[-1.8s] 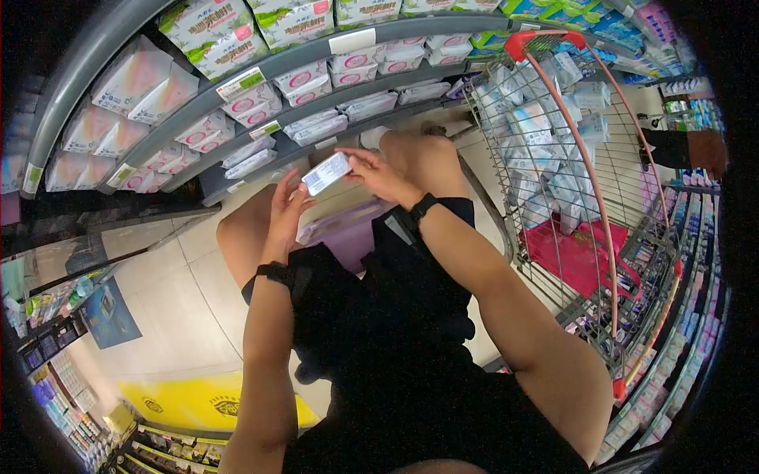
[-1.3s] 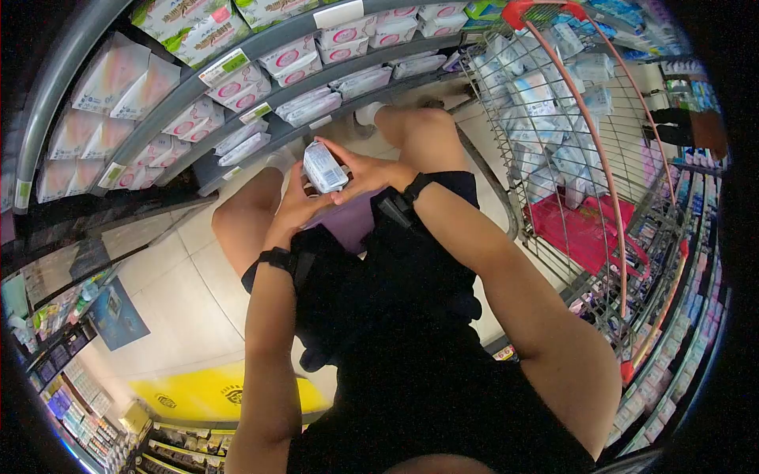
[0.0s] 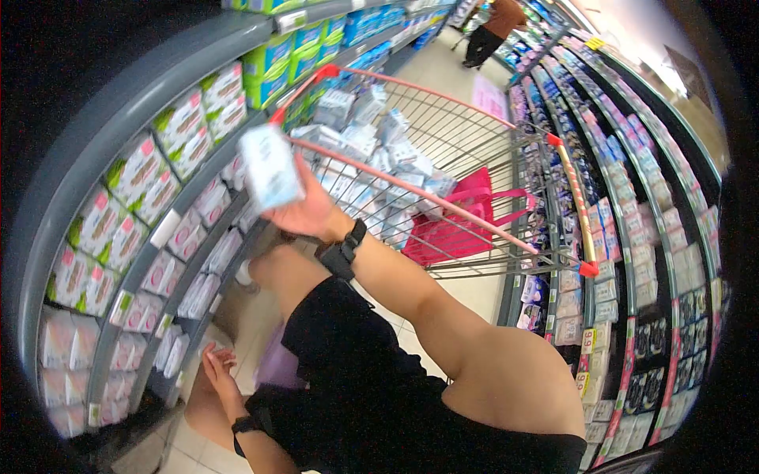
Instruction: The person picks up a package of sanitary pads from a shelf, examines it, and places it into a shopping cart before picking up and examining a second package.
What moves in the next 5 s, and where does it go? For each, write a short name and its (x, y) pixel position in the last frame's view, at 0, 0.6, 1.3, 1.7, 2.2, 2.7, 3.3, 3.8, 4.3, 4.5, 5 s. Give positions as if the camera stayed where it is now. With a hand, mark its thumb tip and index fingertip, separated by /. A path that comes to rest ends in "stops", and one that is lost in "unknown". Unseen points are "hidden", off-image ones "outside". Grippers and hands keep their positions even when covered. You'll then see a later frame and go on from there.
white and blue sanitary pad pack: hidden hidden hidden hidden hidden hidden (79, 202) (214, 368) (219, 342) (221, 341) (211, 344)
right hand: (299, 154)/(255, 163) (208, 244)/(194, 264) (227, 233)/(223, 243) (233, 229)/(222, 240) (199, 237)/(192, 251) (192, 244)/(185, 256) (203, 259)/(200, 271) (212, 308)/(198, 311) (210, 327)/(212, 323) (208, 320)/(215, 324) (222, 337)/(208, 326)

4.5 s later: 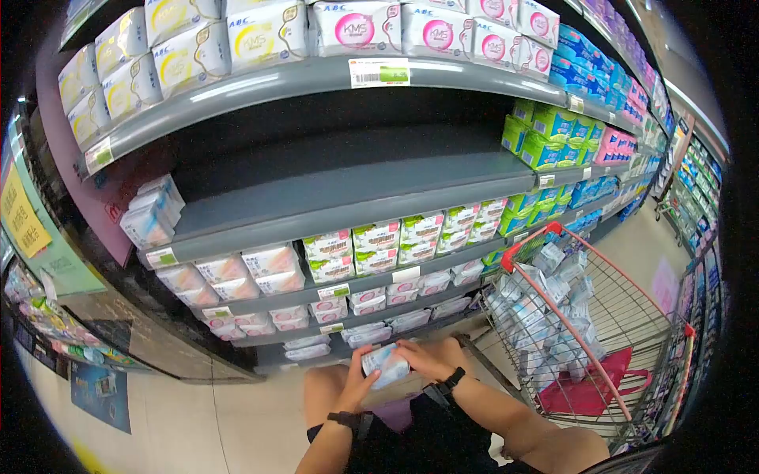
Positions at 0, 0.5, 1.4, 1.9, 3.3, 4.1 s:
white and blue sanitary pad pack: (385, 365) (371, 363) (388, 361) (386, 370) (383, 380) (531, 268)
left hand: (382, 371)/(368, 348) (358, 355)/(365, 357) (370, 375)/(372, 365) (369, 374)/(363, 366) (375, 380)/(369, 365) (360, 363)/(372, 374)
right hand: (394, 346)/(392, 352) (387, 364)/(380, 351) (403, 352)/(399, 348) (398, 355)/(390, 363) (399, 375)/(390, 357) (534, 274)/(515, 265)

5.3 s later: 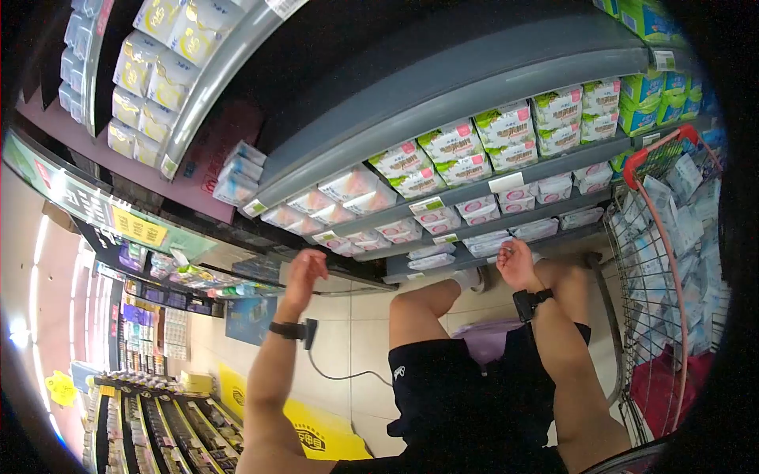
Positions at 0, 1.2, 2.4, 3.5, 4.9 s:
white and blue sanitary pad pack: (248, 154) (254, 151) (317, 171) (477, 281) (480, 275)
left hand: (306, 254)/(322, 257) (243, 122)/(235, 119) (321, 200)/(290, 159) (454, 292)/(456, 276) (450, 278)/(457, 272)
right hand: (513, 240)/(507, 245) (468, 235)/(460, 242) (494, 249)/(486, 254) (490, 275)/(483, 274) (491, 275)/(489, 269)

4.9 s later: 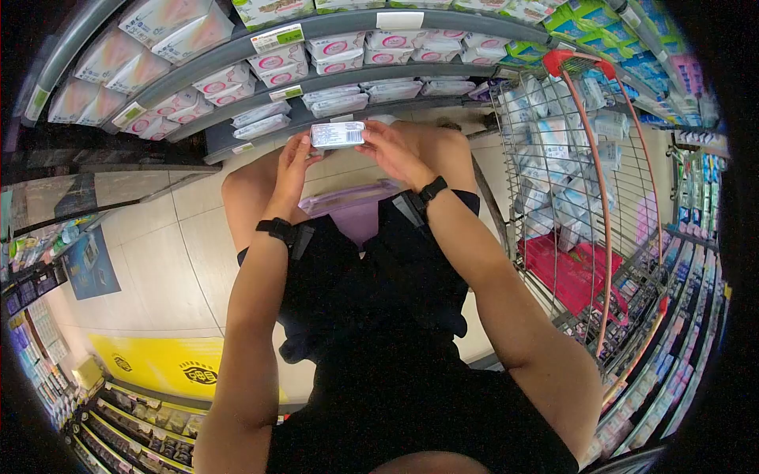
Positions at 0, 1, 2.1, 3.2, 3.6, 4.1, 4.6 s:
white and blue sanitary pad pack: (338, 135) (342, 141) (339, 140) (343, 143) (343, 141) (341, 155) (336, 161)
left hand: (307, 138)/(313, 131) (320, 148)/(314, 134) (316, 142)/(314, 133) (323, 150)/(321, 151) (316, 143)/(321, 145) (324, 152)/(317, 155) (309, 147)/(317, 147)
right hand: (363, 132)/(358, 125) (368, 128)/(358, 127) (365, 132)/(357, 129) (359, 137)/(357, 127) (372, 125)/(360, 126) (360, 147)/(352, 137) (352, 172)/(343, 138)

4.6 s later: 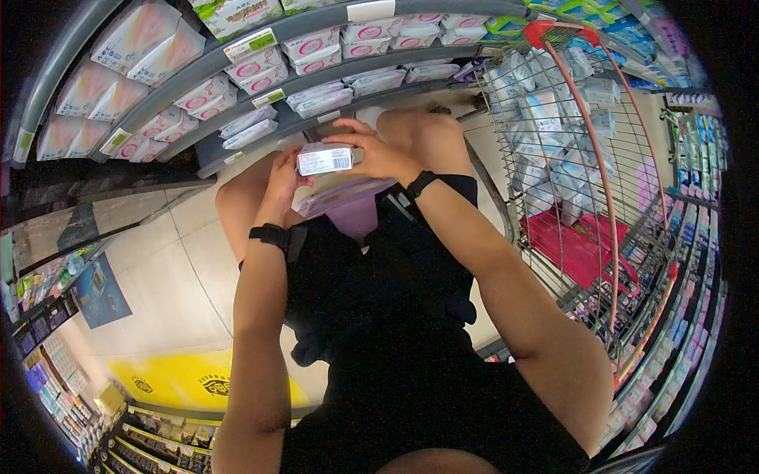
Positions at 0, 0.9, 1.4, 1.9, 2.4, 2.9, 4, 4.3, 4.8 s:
white and blue sanitary pad pack: hidden hidden hidden hidden hidden hidden (341, 149) (330, 151) (316, 155)
left hand: (297, 149)/(305, 148) (311, 156)/(316, 157) (192, 174)/(192, 170) unknown
right hand: (343, 169)/(329, 136) (503, 61)/(474, 50) (372, 92)/(348, 104) (356, 94)/(338, 106) (363, 86)/(348, 99) (353, 90)/(338, 102) (357, 143)/(346, 125) (341, 142)/(341, 134) (344, 154)/(335, 143)

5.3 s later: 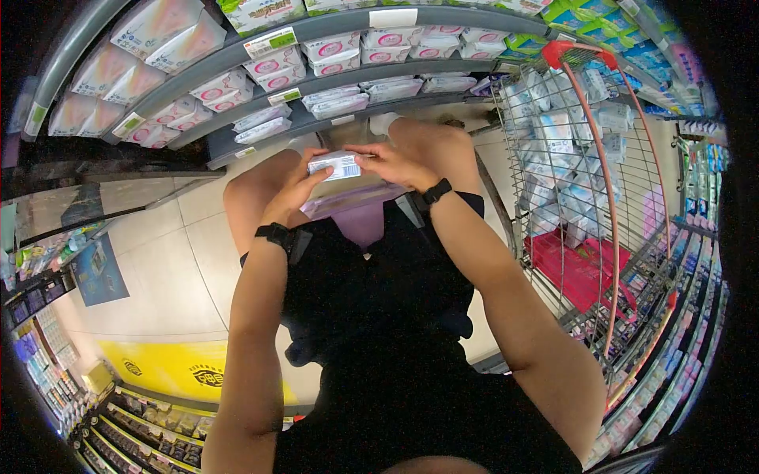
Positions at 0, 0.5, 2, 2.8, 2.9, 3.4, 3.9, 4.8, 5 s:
white and blue sanitary pad pack: (334, 167) (330, 170) (337, 144) (345, 150) (346, 151) (349, 150) (350, 133) (334, 163) (339, 163)
left hand: (328, 166)/(327, 155) (313, 148)/(327, 155) (329, 157)/(328, 135) (332, 163)/(332, 146) (331, 165)/(331, 148) (326, 169)/(330, 151) (303, 161)/(299, 144) (269, 172)/(286, 158) (290, 177)/(305, 162)
right hand: (352, 160)/(343, 152) (350, 163)/(339, 155) (362, 133)/(348, 130) (370, 125)/(348, 132) (370, 125)/(348, 133) (372, 123)/(348, 131) (378, 117)/(358, 122) (346, 168)/(345, 144) (347, 174)/(349, 144)

